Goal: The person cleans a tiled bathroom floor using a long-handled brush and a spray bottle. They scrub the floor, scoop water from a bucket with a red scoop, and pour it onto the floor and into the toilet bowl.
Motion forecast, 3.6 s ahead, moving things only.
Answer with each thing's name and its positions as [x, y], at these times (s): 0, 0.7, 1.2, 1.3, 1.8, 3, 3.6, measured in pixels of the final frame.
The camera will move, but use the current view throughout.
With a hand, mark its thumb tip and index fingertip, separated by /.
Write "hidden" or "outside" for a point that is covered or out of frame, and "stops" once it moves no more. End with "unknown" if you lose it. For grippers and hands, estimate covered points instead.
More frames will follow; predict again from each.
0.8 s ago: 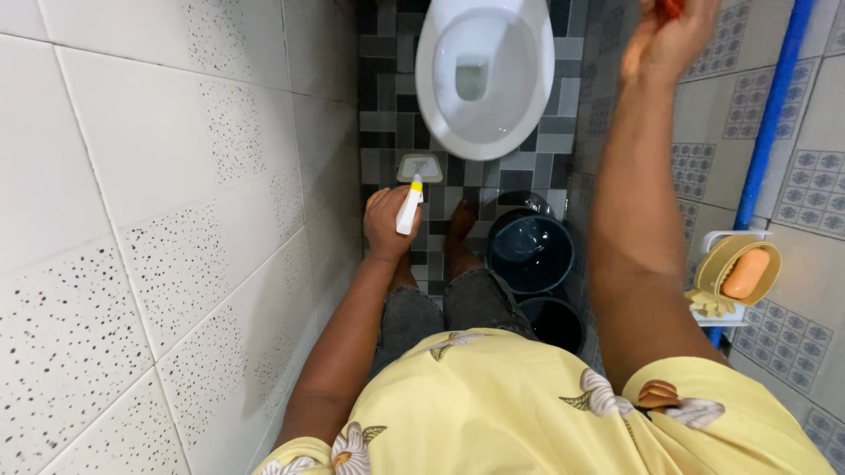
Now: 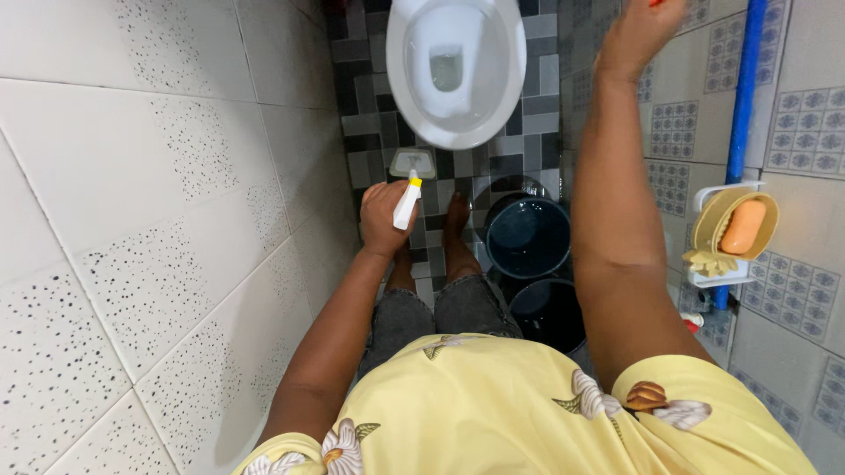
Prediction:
red plastic water scoop: [656, 3] [569, 142] [548, 179] [549, 180] [533, 187] outside outside
white long-handled brush: [413, 169] [427, 167] [452, 142] [459, 137] [453, 135] [378, 205] [346, 138]
white spray bottle with yellow nozzle: [405, 206] [410, 217] [393, 201] [392, 203] [381, 225] [352, 234] [319, 167]
left hand: [414, 201]/[410, 185] [421, 212]/[420, 197] [408, 194]/[412, 183] [407, 194]/[412, 186] [397, 212]/[401, 207] [364, 236]/[357, 222] [329, 160]/[324, 148]
right hand: outside [550, 183]/[546, 179] [534, 201]/[541, 196] [532, 200]/[540, 195] [544, 227]/[549, 216] [530, 72]/[543, 51] outside

